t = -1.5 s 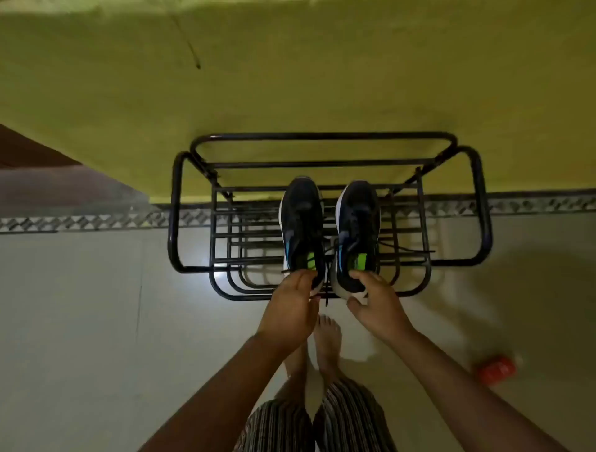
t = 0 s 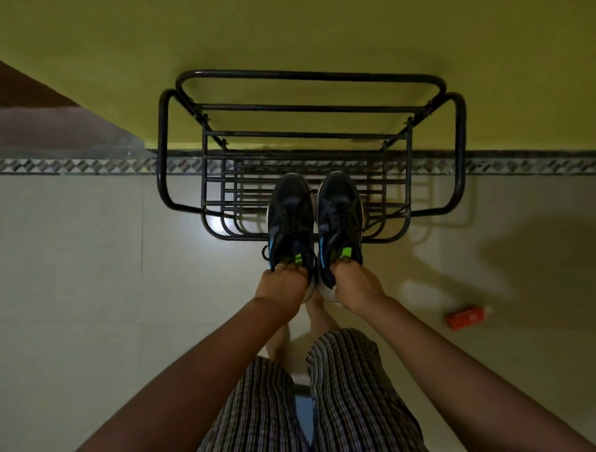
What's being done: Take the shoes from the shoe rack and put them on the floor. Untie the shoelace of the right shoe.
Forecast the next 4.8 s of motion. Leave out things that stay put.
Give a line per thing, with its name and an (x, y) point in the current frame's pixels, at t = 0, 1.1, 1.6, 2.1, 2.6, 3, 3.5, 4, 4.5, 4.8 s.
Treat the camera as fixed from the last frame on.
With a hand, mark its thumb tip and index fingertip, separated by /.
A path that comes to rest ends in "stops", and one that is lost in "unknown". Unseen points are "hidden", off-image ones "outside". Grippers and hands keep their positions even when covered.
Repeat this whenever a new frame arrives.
black left sneaker: (292, 235) (274, 325) (286, 291) (287, 269) (286, 274) (283, 287) (287, 297) (286, 299) stops
black right sneaker: (340, 233) (315, 325) (315, 292) (314, 269) (314, 273) (309, 286) (312, 304) stops
black shoelace: (343, 226) (315, 318) (316, 284) (317, 269) (317, 272) (313, 279) (317, 293) (313, 296) (315, 292) (319, 292)
left hand: (287, 285)/(297, 267) (273, 365)/(276, 353) (285, 319)/(288, 313) (284, 304)/(290, 293) (284, 306)/(290, 295) (282, 317)/(287, 304) (285, 325)/(291, 308) (302, 321)/(293, 311) (309, 313)/(305, 306) (306, 309)/(306, 302)
right hand: (336, 281)/(331, 270) (307, 366)/(306, 361) (308, 315)/(308, 311) (314, 307)/(310, 299) (316, 309)/(310, 300) (313, 308)/(310, 303) (313, 319)/(309, 310) (304, 326)/(305, 315) (311, 303)/(313, 296) (319, 299)/(319, 297)

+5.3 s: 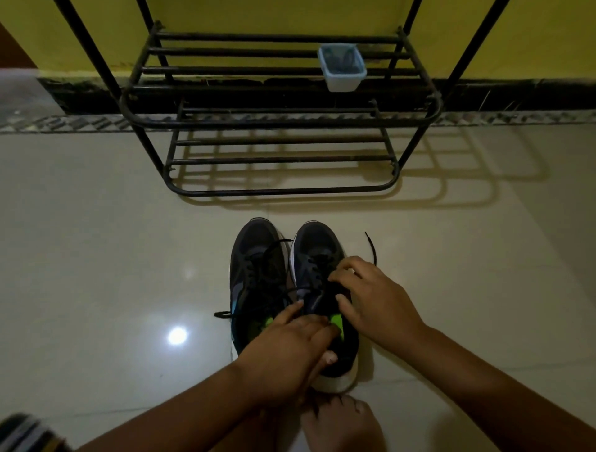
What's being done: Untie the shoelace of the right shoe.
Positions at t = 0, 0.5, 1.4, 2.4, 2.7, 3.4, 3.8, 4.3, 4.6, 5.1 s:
black shoelace: (330, 277) (329, 275) (323, 273) (325, 277) (321, 276) (320, 279) (336, 257) (321, 274) (336, 275) (325, 274)
left hand: (332, 357)/(334, 340) (328, 362)/(329, 352) (332, 362)/(331, 351) (334, 361)/(333, 352) (332, 360)/(333, 350) (328, 359)/(328, 345) (333, 357)/(337, 333) (330, 358)/(328, 342) stops
right hand: (337, 296)/(330, 277) (338, 297)/(335, 279) (340, 306)/(335, 295) (328, 286)/(324, 275) (320, 272)/(318, 270) (323, 277)/(320, 277) (330, 233)/(331, 224) (343, 312)/(335, 291) (348, 269)/(347, 273) (339, 311)/(335, 295)

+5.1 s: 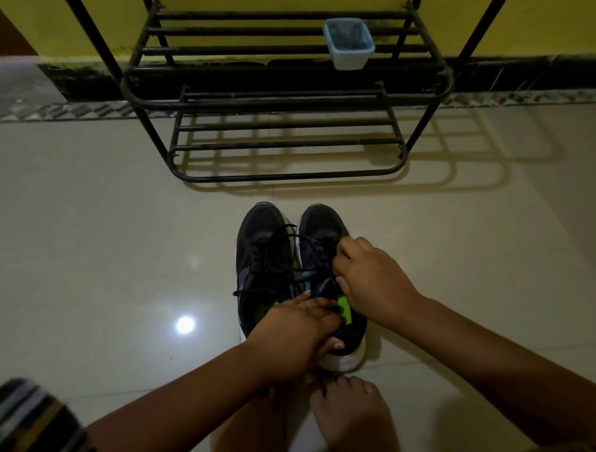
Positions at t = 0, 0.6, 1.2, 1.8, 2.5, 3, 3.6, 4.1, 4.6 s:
black right sneaker: (332, 285) (332, 285) (332, 285) (332, 285) (332, 285) (343, 282) stops
black shoelace: (332, 258) (342, 253) (352, 252) (328, 255) (353, 259) (352, 257) (366, 262) (361, 260) (342, 255)
left hand: (340, 342)/(338, 329) (340, 341)/(335, 332) (339, 342)/(337, 326) (339, 342)/(335, 329) (339, 344)/(343, 315) (294, 313)/(279, 272) (327, 357)/(334, 305) (323, 359)/(329, 314) (319, 348)/(331, 306)
right hand: (347, 294)/(343, 279) (342, 262)/(340, 244) (374, 235)/(369, 241) (337, 276)/(329, 252) (363, 249)/(362, 243) (365, 254)/(361, 259) (373, 247)/(383, 230) (365, 267)/(360, 241) (363, 288)/(358, 266)

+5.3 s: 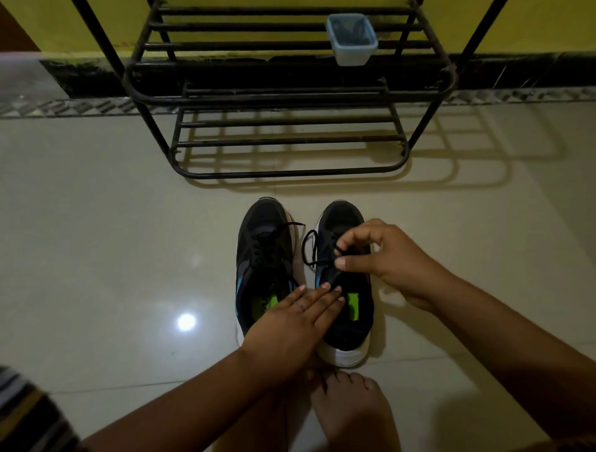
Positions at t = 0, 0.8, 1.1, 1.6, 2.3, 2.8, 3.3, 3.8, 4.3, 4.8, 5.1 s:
black shoelace: (335, 254) (335, 256) (343, 241) (335, 251) (337, 250) (335, 250) (334, 250) (335, 249) (339, 248) (337, 247) (347, 245)
left hand: (320, 330)/(337, 302) (317, 332)/(335, 293) (316, 333)/(336, 294) (317, 356)/(337, 295) (320, 362)/(335, 295) (322, 359)/(334, 302) (320, 352)/(336, 299) (318, 366)/(336, 300) (320, 362)/(336, 298) (320, 366)/(335, 295) (316, 340)/(335, 293)
right hand: (333, 263)/(334, 248) (345, 254)/(349, 256) (350, 218)/(346, 211) (347, 263)/(345, 246) (347, 250)/(352, 254) (347, 262)/(344, 249) (349, 269)/(344, 252) (351, 261)/(344, 244) (354, 249)/(355, 250) (351, 260)/(347, 254) (364, 233)/(359, 240)

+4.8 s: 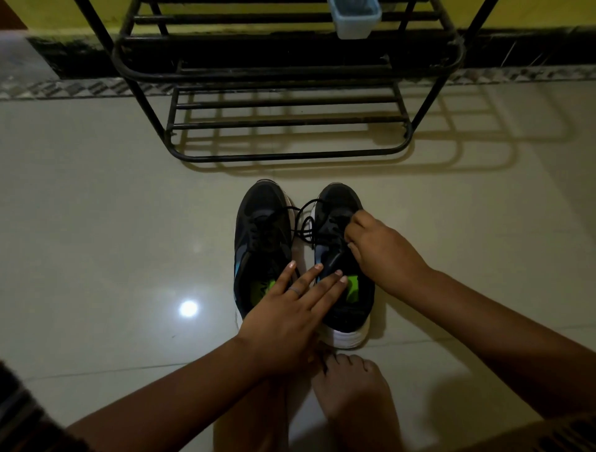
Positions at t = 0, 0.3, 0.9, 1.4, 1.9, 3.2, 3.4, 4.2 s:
black shoelace: (337, 230) (347, 228) (340, 231) (338, 227) (339, 232) (371, 224) (340, 229) (377, 216)
left hand: (320, 348)/(335, 278) (316, 322)/(335, 276) (315, 319)/(334, 279) (314, 321)/(332, 279) (315, 320)/(335, 276) (314, 335)/(337, 276) (313, 333)/(336, 276) (322, 331)/(336, 275)
right hand: (351, 243)/(348, 237) (365, 215)/(360, 222) (353, 225)/(352, 228) (349, 228)/(346, 208) (349, 233)/(346, 230) (416, 198)/(407, 181) (347, 234)/(343, 217) (403, 162)/(409, 172)

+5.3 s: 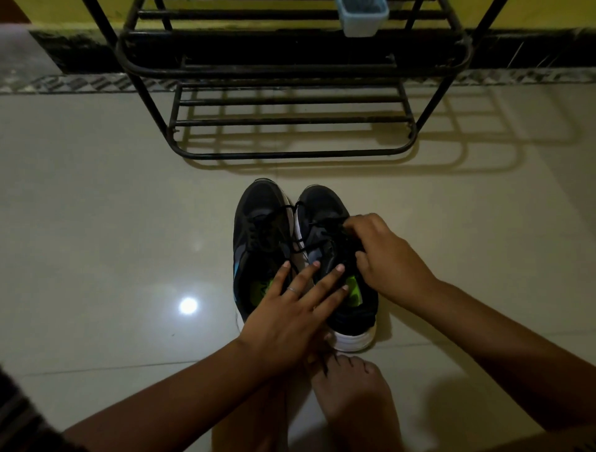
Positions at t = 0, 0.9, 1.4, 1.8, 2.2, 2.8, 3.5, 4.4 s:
black shoelace: (336, 230) (333, 233) (336, 235) (357, 201) (349, 244) (369, 219) (343, 237) (348, 234)
left hand: (330, 328)/(337, 284) (315, 324)/(324, 290) (326, 338)/(340, 279) (332, 336)/(343, 278) (332, 332)/(341, 282) (332, 331)/(344, 282) (326, 322)/(341, 283) (328, 325)/(340, 284)
right hand: (358, 250)/(344, 223) (350, 257)/(335, 228) (339, 239)/(340, 239) (368, 162)/(375, 164) (361, 248)/(363, 253) (378, 212)/(397, 181) (355, 259)/(341, 242) (356, 217)/(356, 210)

